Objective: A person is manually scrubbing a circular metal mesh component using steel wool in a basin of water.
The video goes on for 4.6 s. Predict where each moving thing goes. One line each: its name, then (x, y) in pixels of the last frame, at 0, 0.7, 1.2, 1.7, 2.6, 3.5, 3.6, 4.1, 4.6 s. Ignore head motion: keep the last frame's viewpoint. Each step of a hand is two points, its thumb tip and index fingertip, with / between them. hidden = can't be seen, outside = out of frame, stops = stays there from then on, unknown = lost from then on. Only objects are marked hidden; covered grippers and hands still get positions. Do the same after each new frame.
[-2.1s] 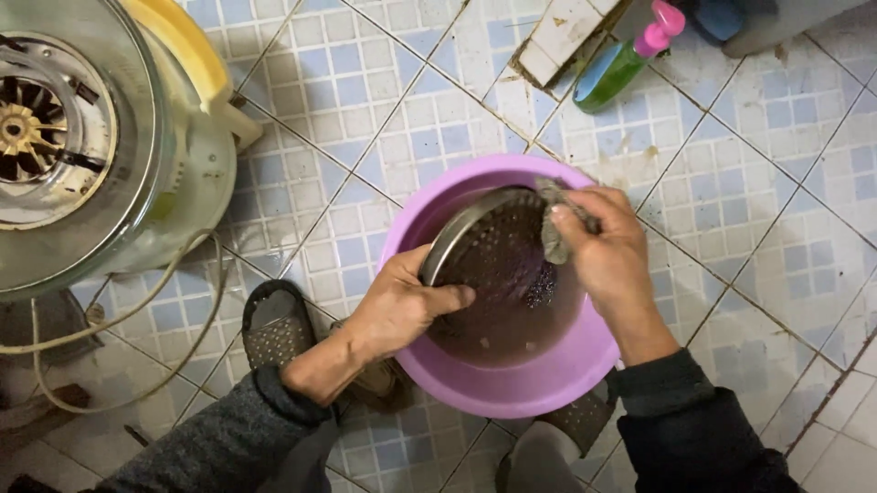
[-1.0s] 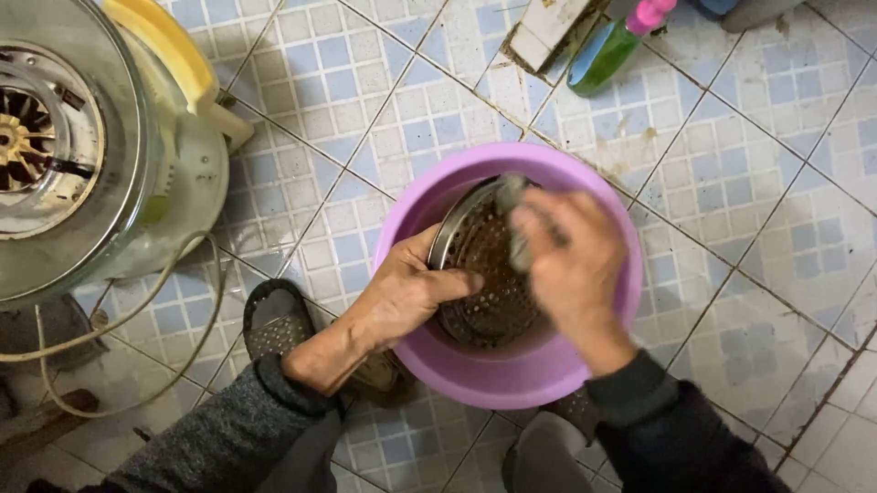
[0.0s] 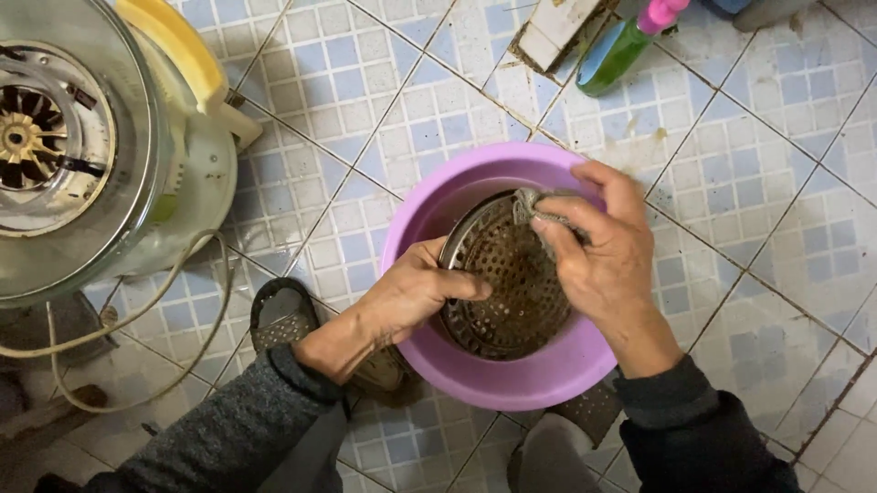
round perforated metal plate: (510, 274) (500, 262) (490, 260) (500, 265) (507, 301) (486, 296) (501, 271) (516, 276) (505, 274)
gray scouring cloth: (537, 215) (539, 215) (480, 230) (526, 198) (506, 220) (478, 217) (451, 240) (568, 219) (531, 210)
left hand: (497, 295)/(494, 258) (494, 279)/(483, 236) (499, 288)/(487, 249) (492, 295)/(500, 267) (497, 296)/(501, 249) (502, 291)/(502, 235) (503, 288)/(501, 249) (496, 284)/(495, 235) (495, 297)/(506, 240)
right hand: (540, 216)/(548, 208) (541, 211)/(546, 189) (496, 237)/(495, 229) (519, 219)/(517, 223) (519, 233)/(513, 225) (484, 233)/(482, 230) (470, 243)/(467, 240) (568, 220)/(572, 198) (529, 222)/(530, 218)

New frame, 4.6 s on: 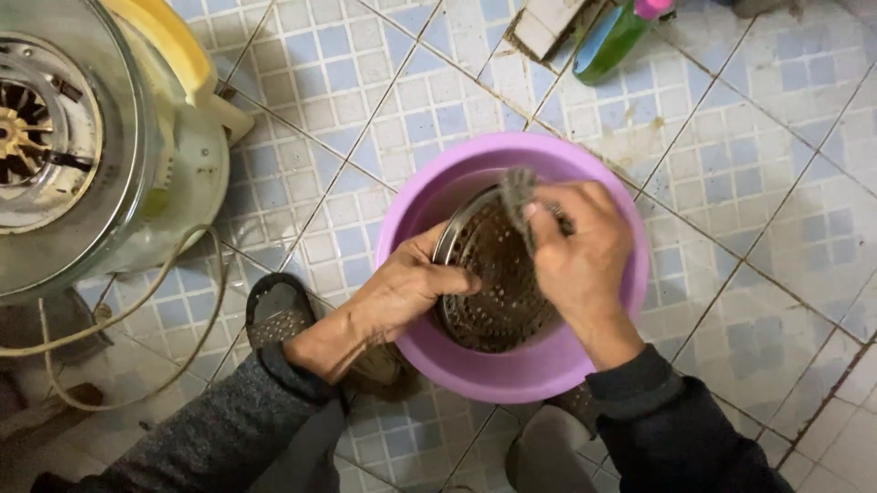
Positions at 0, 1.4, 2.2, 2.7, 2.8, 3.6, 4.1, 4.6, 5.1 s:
round perforated metal plate: (499, 268) (484, 222) (486, 243) (497, 250) (497, 254) (478, 255) (479, 245) (486, 258) (481, 274)
gray scouring cloth: (525, 204) (468, 224) (460, 198) (538, 186) (529, 181) (480, 197) (534, 195) (574, 176) (585, 120)
left hand: (489, 292)/(499, 234) (450, 264)/(447, 205) (463, 283)/(466, 232) (473, 288)/(473, 240) (474, 291)/(476, 240) (475, 287)/(479, 248) (461, 275)/(462, 226) (458, 288)/(463, 245) (455, 302)/(467, 249)
right hand: (523, 216)/(524, 212) (492, 240)/(481, 223) (476, 214)/(463, 204) (536, 194)/(552, 183) (538, 193)/(550, 177) (495, 215)/(478, 206) (531, 215)/(523, 210) (579, 183)/(585, 158) (593, 119)/(604, 103)

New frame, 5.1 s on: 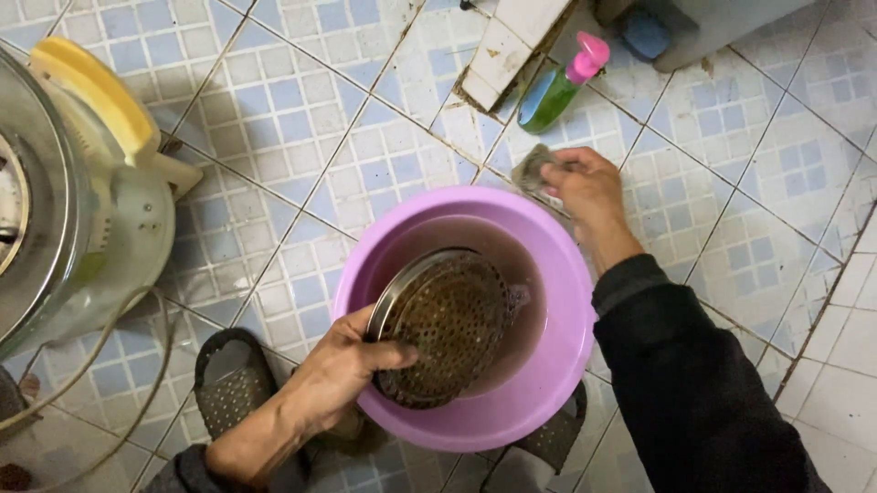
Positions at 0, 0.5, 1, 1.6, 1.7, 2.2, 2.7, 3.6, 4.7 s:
round perforated metal plate: (441, 327) (433, 330) (437, 335) (439, 336) (436, 336) (443, 339) (430, 340) stops
green soap bottle with pink pump: (556, 92) (558, 95) (604, 166) (581, 162) (580, 161) (576, 162) (573, 161) (557, 162) (561, 162)
left hand: (416, 359)/(427, 302) (414, 357)/(424, 327) (422, 362)/(431, 322) (420, 363)/(428, 326) (420, 363)/(428, 326) (426, 363)/(428, 308) (417, 364)/(424, 323) (416, 364)/(425, 320) (417, 365)/(423, 328)
right hand: (541, 169)/(550, 154) (573, 73)/(589, 69) (623, 149)/(635, 142) (630, 122)/(604, 141) (626, 125)/(601, 142) (613, 129)/(598, 137) (619, 122)/(596, 140) (571, 128)/(560, 137) (573, 119)/(566, 140)

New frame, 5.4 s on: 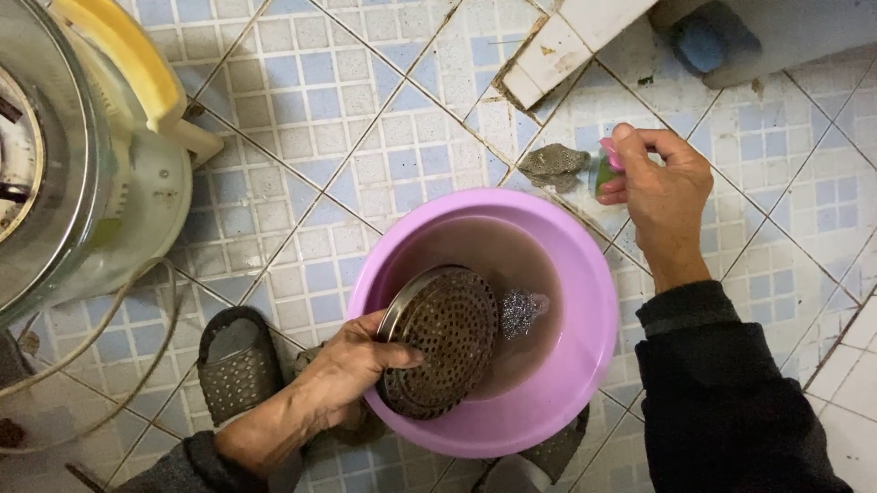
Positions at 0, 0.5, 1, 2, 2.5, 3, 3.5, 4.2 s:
round perforated metal plate: (437, 341) (438, 343) (449, 325) (443, 331) (496, 302) (705, 434) outside outside
gray scouring cloth: (554, 164) (554, 164) (554, 164) (567, 156) (640, 254) hidden hidden hidden
green soap bottle with pink pump: (604, 170) (638, 175) (648, 166) (677, 159) (677, 159) hidden hidden hidden
left hand: (421, 361)/(432, 324) (422, 363)/(430, 325) (407, 341)/(412, 307) (402, 341)/(410, 309) (467, 306)/(469, 253) outside/(679, 282) unknown
right hand: (621, 128)/(610, 149) (688, 161)/(685, 170) (730, 144)/(705, 157) (562, 158)/(558, 146) (592, 243)/(598, 212) unknown

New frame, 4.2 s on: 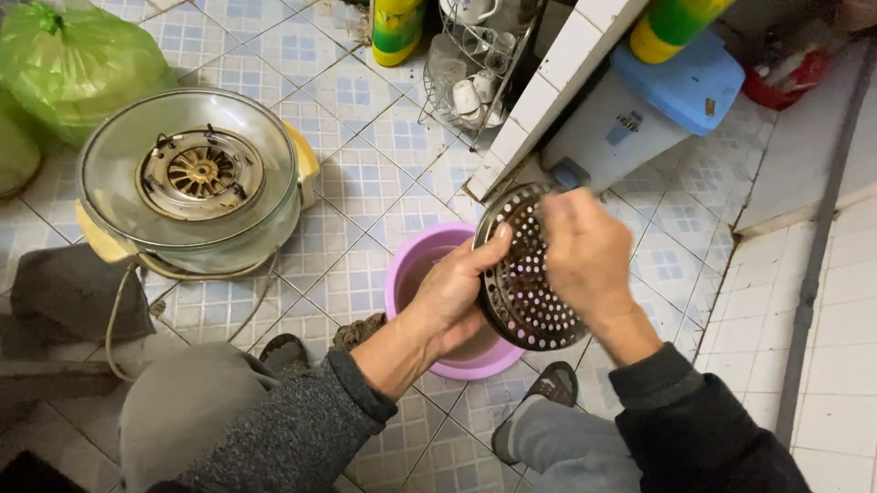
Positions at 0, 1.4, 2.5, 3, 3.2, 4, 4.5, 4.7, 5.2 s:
round perforated metal plate: (534, 268) (522, 249) (526, 243) (521, 249) (527, 256) (528, 252) (537, 271) (526, 275) (525, 252)
gray scouring cloth: (551, 205) (512, 205) (500, 235) (500, 214) (550, 186) (586, 197) (596, 213) (560, 197) (538, 181)
left hand: (507, 226)/(517, 225) (474, 194)/(506, 220) (478, 203)/(487, 227) (475, 205)/(495, 223) (516, 251)/(512, 230) (512, 277)/(504, 239) (517, 280)/(517, 264) (517, 281)/(511, 265) (519, 245)/(515, 231)
right hand: (552, 201)/(547, 215) (531, 229)/(517, 196) (502, 257)/(496, 240) (509, 231)/(507, 206) (543, 215)/(545, 193) (576, 208)/(579, 180) (574, 224)/(585, 191) (542, 230)/(542, 206) (537, 226)/(529, 192)

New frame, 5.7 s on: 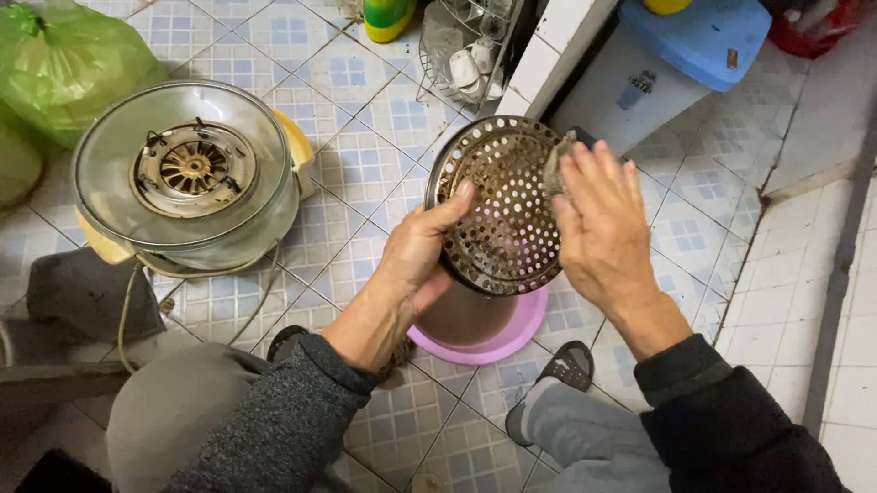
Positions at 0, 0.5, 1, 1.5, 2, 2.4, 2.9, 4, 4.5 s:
round perforated metal plate: (499, 205) (495, 192) (503, 197) (508, 191) (515, 171) (521, 179) (518, 177) (542, 218) (540, 216)
gray scouring cloth: (558, 164) (508, 222) (465, 250) (498, 220) (552, 202) (531, 225) (518, 211) (598, 149) (644, 177)
left hand: (469, 183)/(485, 188) (437, 170)/(472, 175) (435, 171)/(479, 177) (440, 157)/(493, 165) (438, 146)/(495, 154) (449, 156)/(504, 158) (441, 160)/(493, 161) (523, 238)/(515, 217) (506, 239)/(504, 204)
right hand: (555, 204)/(553, 163) (517, 259)/(511, 211) (489, 272)/(466, 233) (518, 250)/(496, 221) (537, 235)/(530, 225) (524, 246)/(521, 242) (523, 227)/(512, 224) (604, 171)/(595, 127) (665, 156)/(672, 134)

